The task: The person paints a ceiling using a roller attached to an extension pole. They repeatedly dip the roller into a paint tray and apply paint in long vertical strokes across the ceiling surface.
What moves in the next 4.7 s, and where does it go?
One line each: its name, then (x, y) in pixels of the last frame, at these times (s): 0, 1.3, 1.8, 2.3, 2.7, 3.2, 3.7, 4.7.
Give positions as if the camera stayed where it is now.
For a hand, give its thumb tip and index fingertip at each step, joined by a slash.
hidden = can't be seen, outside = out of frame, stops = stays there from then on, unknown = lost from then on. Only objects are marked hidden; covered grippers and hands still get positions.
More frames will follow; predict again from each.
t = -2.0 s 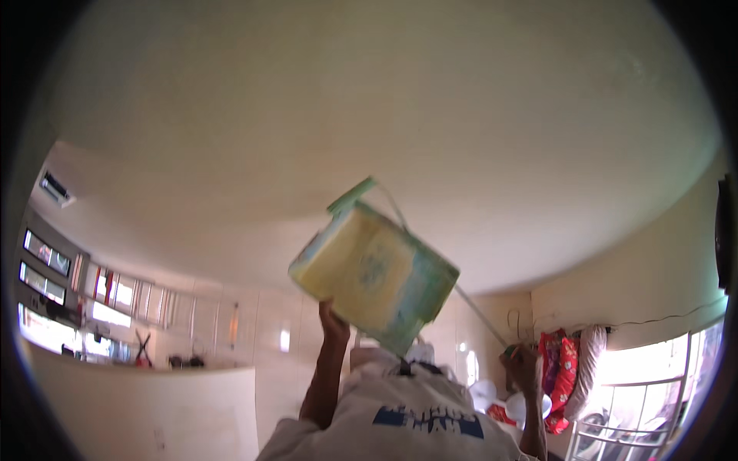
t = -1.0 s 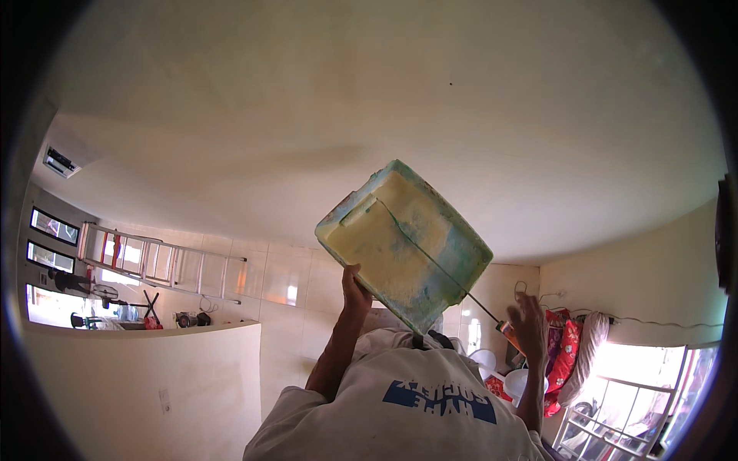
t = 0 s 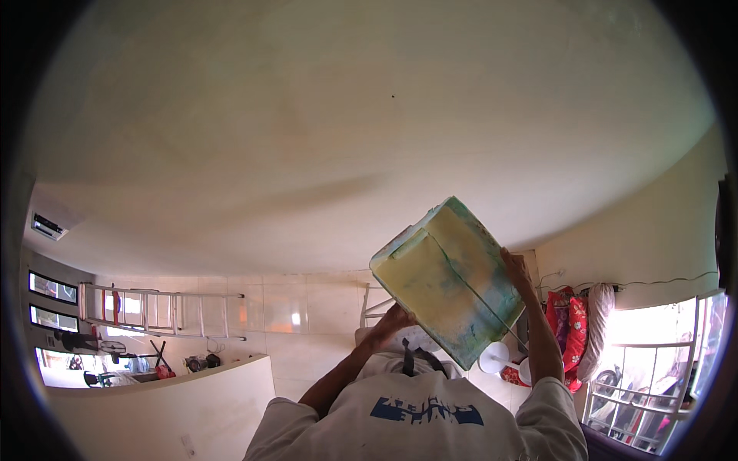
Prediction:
green paint tray: (450, 281) (448, 309) (449, 312) (446, 311) (445, 315) (438, 328) (439, 331) (447, 325)
long-handled paint roller: (469, 288) (464, 324) (461, 323) (460, 325) (460, 332) (456, 348) (456, 350) (464, 341)
left hand: (412, 316)/(417, 300) (392, 333)/(383, 327) (398, 334)/(385, 325) (400, 333)/(388, 322) (400, 338)/(389, 325) (394, 337)/(388, 324) (402, 331)/(399, 323) (399, 328)/(414, 318)
right hand: (502, 251)/(505, 267) (496, 296)/(495, 311) (491, 297)/(490, 308) (488, 298)/(487, 309) (490, 304)/(489, 315) (490, 318)/(489, 331) (491, 320)/(491, 333) (494, 306)/(493, 311)

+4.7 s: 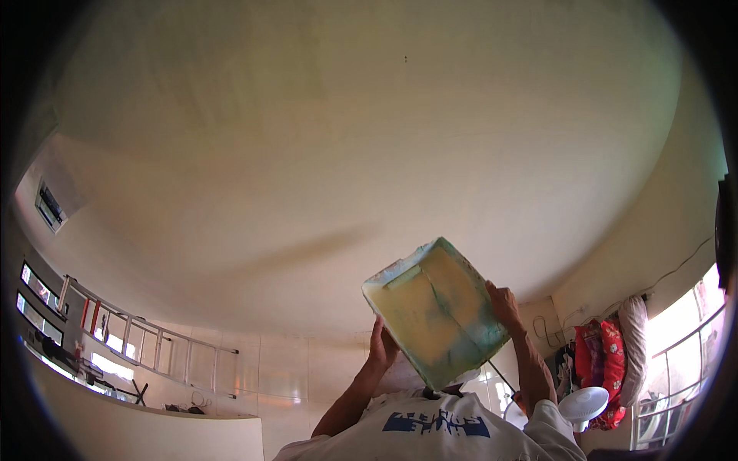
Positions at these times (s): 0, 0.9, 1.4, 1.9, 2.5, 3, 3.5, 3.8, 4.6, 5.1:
green paint tray: (437, 312) (438, 311) (438, 307) (434, 304) (434, 305) (435, 301) (435, 302) (438, 301) (425, 299) (422, 297)
long-handled paint roller: (461, 332) (464, 321) (465, 317) (494, 320) (489, 318) (500, 323) (494, 324) (494, 318) (525, 178) (519, 171)
left hand: (379, 315)/(398, 308) (397, 315)/(405, 305) (400, 315)/(405, 304) (397, 311)/(401, 302) (397, 311)/(402, 302) (398, 310)/(402, 301) (396, 308)/(402, 299) (394, 313)/(399, 300) (389, 325)/(396, 314) (393, 325)/(399, 312)
right hand: (489, 281)/(492, 297) (486, 282)/(489, 290) (520, 375)/(523, 355) (569, 377)/(562, 359) (563, 365)/(555, 349) (579, 366)/(569, 353) (580, 361)/(570, 349) (560, 370)/(557, 360) (519, 284)/(530, 259) (516, 262)/(526, 239)

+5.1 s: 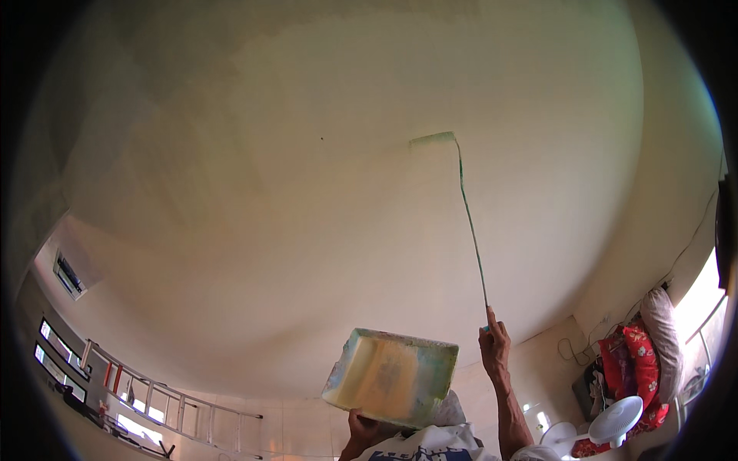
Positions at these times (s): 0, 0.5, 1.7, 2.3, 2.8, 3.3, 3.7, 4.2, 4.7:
long-handled paint roller: (473, 227) (473, 221) (464, 109) (471, 173) (471, 220) (456, 223) (446, 173) (434, 101) (443, 161)
right hand: (482, 333)/(489, 308) (484, 324)/(491, 299) (480, 219)/(487, 189) (482, 280)/(489, 251) (482, 321)/(488, 297) (471, 325)/(476, 301) (465, 288)/(472, 258) (455, 221)/(463, 184) (459, 275)/(467, 242)

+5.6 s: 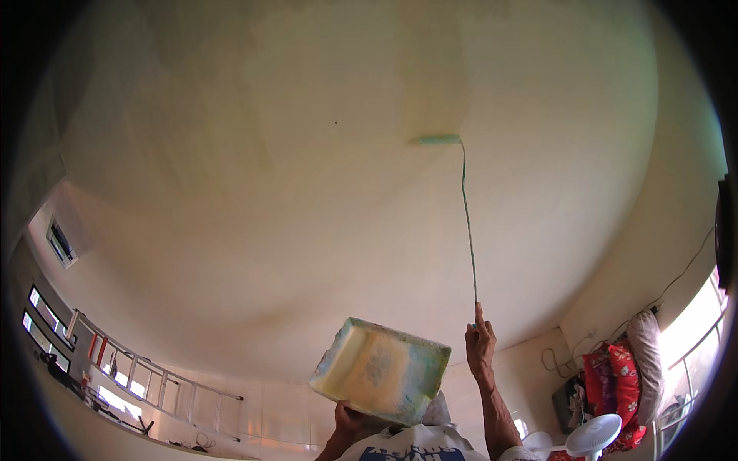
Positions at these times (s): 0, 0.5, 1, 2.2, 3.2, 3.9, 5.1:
long-handled paint roller: (468, 225) (478, 156) (476, 87) (465, 223) (423, 178) (422, 99) (409, 245)
right hand: (470, 329)/(480, 304) (485, 267)/(495, 237) (492, 199)/(500, 165) (469, 329)/(478, 304) (433, 291)/(443, 260) (438, 217)/(447, 180) (424, 350)/(429, 325)

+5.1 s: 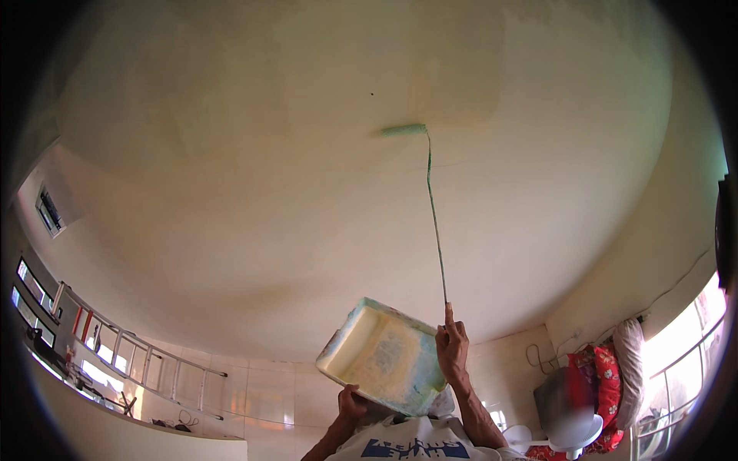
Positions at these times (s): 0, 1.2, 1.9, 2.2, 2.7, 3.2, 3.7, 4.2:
long-handled paint roller: (436, 222) (430, 77) (429, 176) (431, 216) (462, 211) (472, 171) (470, 175) (454, 168)
right hand: (443, 331)/(451, 305) (429, 200)/(446, 160) (428, 297)/(441, 267) (431, 328)/(442, 301) (456, 323)/(469, 297) (467, 285)/(480, 255) (471, 296)/(482, 268) (458, 285)/(469, 255)

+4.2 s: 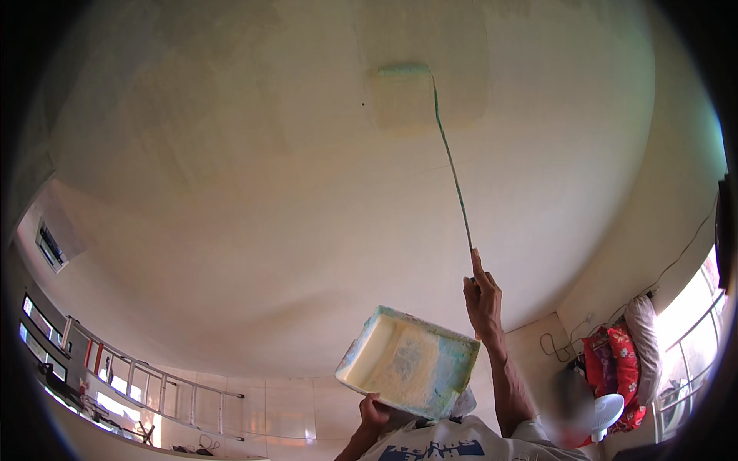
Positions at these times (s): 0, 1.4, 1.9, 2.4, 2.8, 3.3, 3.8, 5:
long-handled paint roller: (453, 168) (472, 174) (473, 169) (456, 192) (457, 173) (477, 200) (487, 120) (475, 68)
right hand: (469, 281)/(477, 251) (480, 285)/(490, 256) (482, 279)/(490, 251) (471, 302)/(478, 274) (473, 287)/(481, 256) (484, 307)/(493, 280) (503, 234)/(512, 201) (496, 180)/(504, 141)

